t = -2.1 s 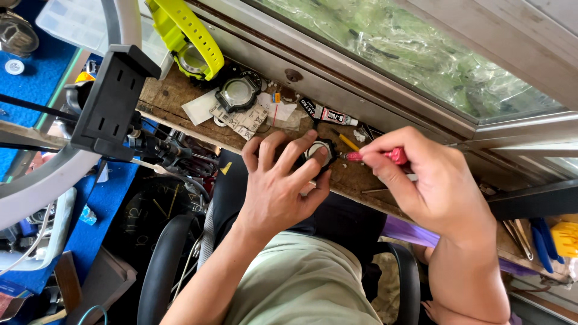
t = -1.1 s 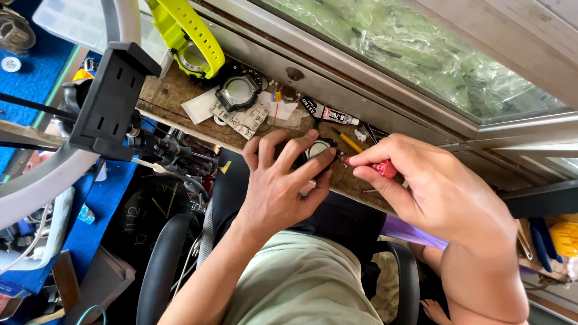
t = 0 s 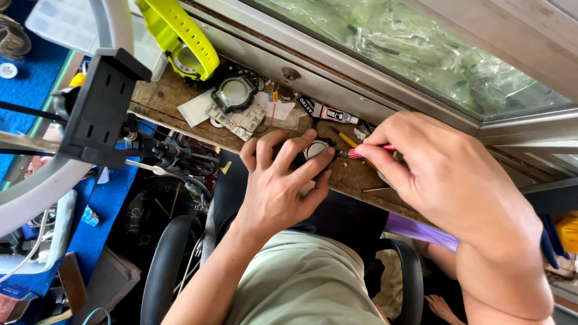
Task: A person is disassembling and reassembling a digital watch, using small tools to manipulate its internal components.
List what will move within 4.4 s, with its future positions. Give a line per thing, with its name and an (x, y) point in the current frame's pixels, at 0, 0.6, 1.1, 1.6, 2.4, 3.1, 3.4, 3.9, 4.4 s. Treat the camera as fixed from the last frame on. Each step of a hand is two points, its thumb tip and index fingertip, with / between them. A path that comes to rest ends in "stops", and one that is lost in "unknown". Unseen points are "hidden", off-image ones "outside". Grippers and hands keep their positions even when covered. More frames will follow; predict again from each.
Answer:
red precision screwdriver: (368, 152) (361, 152) (353, 154) (344, 156) (358, 153) (352, 155) stops
right hand: (363, 154)/(382, 152) (354, 162)/(367, 146) (340, 166)/(365, 168) (344, 166)/(374, 176) (342, 163)/(377, 161) (340, 171)/(370, 157) (342, 169)/(365, 154) (333, 159)/(378, 167) (348, 164)/(373, 166)

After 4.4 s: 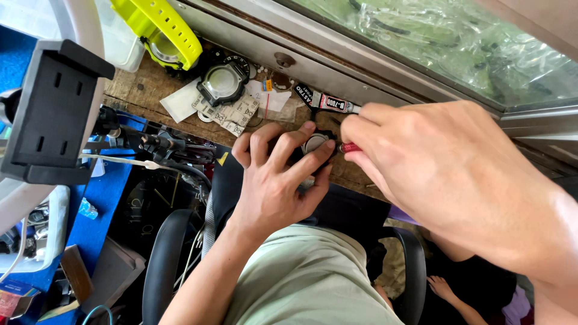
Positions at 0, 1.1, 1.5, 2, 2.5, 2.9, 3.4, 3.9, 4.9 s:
red precision screwdriver: (352, 147) (373, 132) (370, 128) (369, 129) (368, 126) (339, 136) (336, 143) (340, 145) (374, 159)
left hand: (325, 160)/(330, 148) (324, 175)/(318, 140) (326, 171)/(315, 150) (324, 169)/(314, 151) (325, 166)/(316, 155) (324, 163)/(318, 154) (322, 160)/(319, 153) (324, 160)/(319, 153) (327, 162)/(319, 156)
right hand: (351, 159)/(378, 161) (357, 151)/(358, 142) (356, 150)/(360, 143) (352, 155)/(352, 143) (354, 155)/(357, 145) (331, 158)/(331, 151) (331, 162)/(330, 156) (337, 162)/(326, 158) (374, 164)/(370, 151)

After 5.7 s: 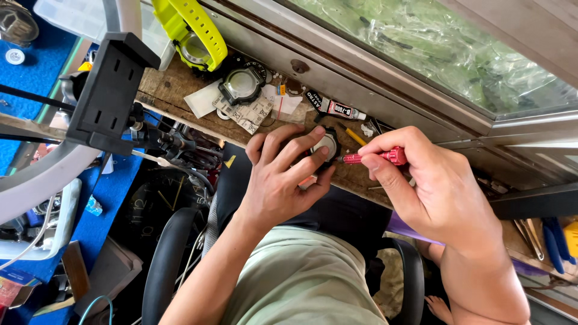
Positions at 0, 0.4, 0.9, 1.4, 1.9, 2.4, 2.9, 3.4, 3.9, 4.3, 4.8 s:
red precision screwdriver: (374, 158) (373, 158) (357, 159) (349, 163) (339, 165) (339, 163) (345, 164) (348, 164) (354, 163) (453, 143) (395, 151)
left hand: (331, 163)/(325, 156) (333, 162)/(325, 155) (331, 161)/(328, 155) (330, 163)/(326, 157) (332, 166)/(324, 157) (334, 164)/(324, 158) (328, 164)/(324, 159) (330, 165)/(324, 159) (332, 164)/(325, 158) (338, 164)/(324, 149) (327, 165)/(328, 143)
right hand: (372, 161)/(370, 153) (370, 161)/(368, 152) (351, 166)/(361, 150) (335, 170)/(379, 177) (331, 177)/(366, 183) (338, 178)/(359, 167) (335, 174)/(369, 178) (337, 169)/(377, 177) (346, 169)/(369, 171) (441, 149)/(442, 122) (380, 153)/(389, 141)

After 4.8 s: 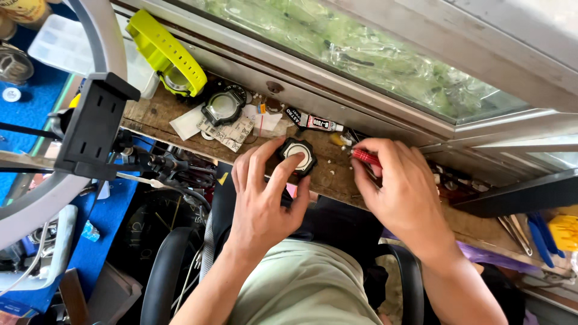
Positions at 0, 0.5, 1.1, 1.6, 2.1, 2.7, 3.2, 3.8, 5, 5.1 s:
red precision screwdriver: (368, 159) (358, 162) (356, 162) (340, 171) (335, 172) (335, 164) (332, 166) (338, 173) (372, 157) (366, 159)
right hand: (356, 161)/(362, 149) (349, 165)/(345, 153) (341, 169)/(344, 154) (322, 179)/(319, 162) (319, 183)/(315, 162) (320, 175)/(320, 159) (322, 180)/(324, 156) (321, 177)/(316, 160) (369, 160)/(366, 154) (360, 161)/(361, 157)

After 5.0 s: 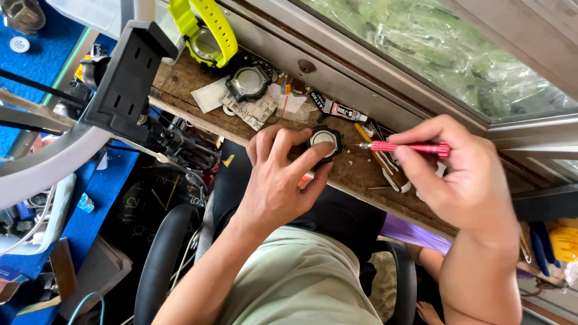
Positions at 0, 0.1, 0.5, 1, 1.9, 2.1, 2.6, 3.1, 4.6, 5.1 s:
red precision screwdriver: (404, 148) (397, 149) (394, 144) (393, 143) (391, 143) (391, 142) (374, 142) (369, 146) (370, 142) (371, 142)
right hand: (400, 151)/(397, 144) (392, 151)/(391, 148) (387, 146)/(387, 144) (387, 144)/(386, 143) (384, 146)/(384, 142) (383, 147)/(384, 143) (361, 156)/(368, 126) (349, 152)/(378, 151) (359, 153)/(369, 136) (349, 156)/(369, 117)

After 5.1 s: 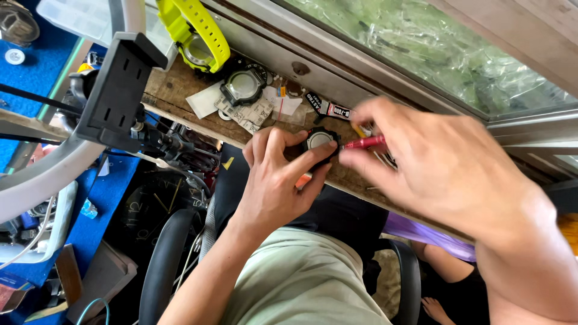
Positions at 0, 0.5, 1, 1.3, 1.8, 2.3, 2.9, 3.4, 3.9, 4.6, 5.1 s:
black watch case with silver back: (320, 144) (322, 143) (331, 149) (331, 148) (328, 146) stops
red precision screwdriver: (367, 143) (435, 133) (424, 147) (413, 154) stops
yellow and brown screwdriver with white cap: (379, 155) (379, 155) (379, 155) (386, 158) (436, 140) (408, 132) (401, 132) (396, 128) (394, 124) (388, 124) (384, 125)
left hand: (328, 162)/(334, 148) (327, 162)/(336, 148) (331, 167)/(338, 152) (329, 167)/(341, 152) (320, 166)/(336, 153) (315, 169)/(334, 155) (314, 170)/(332, 155) (318, 169)/(333, 155) (336, 163)/(343, 145) stops
right hand: (345, 157)/(365, 117) (414, 139)/(418, 128) (426, 153)/(422, 149) (381, 172)/(395, 159) (452, 152)/(474, 128) (427, 133)/(440, 101) (414, 135)/(427, 100) (408, 135)/(411, 93) (411, 131)/(402, 87) (418, 129)/(394, 84) (412, 133)/(387, 90)

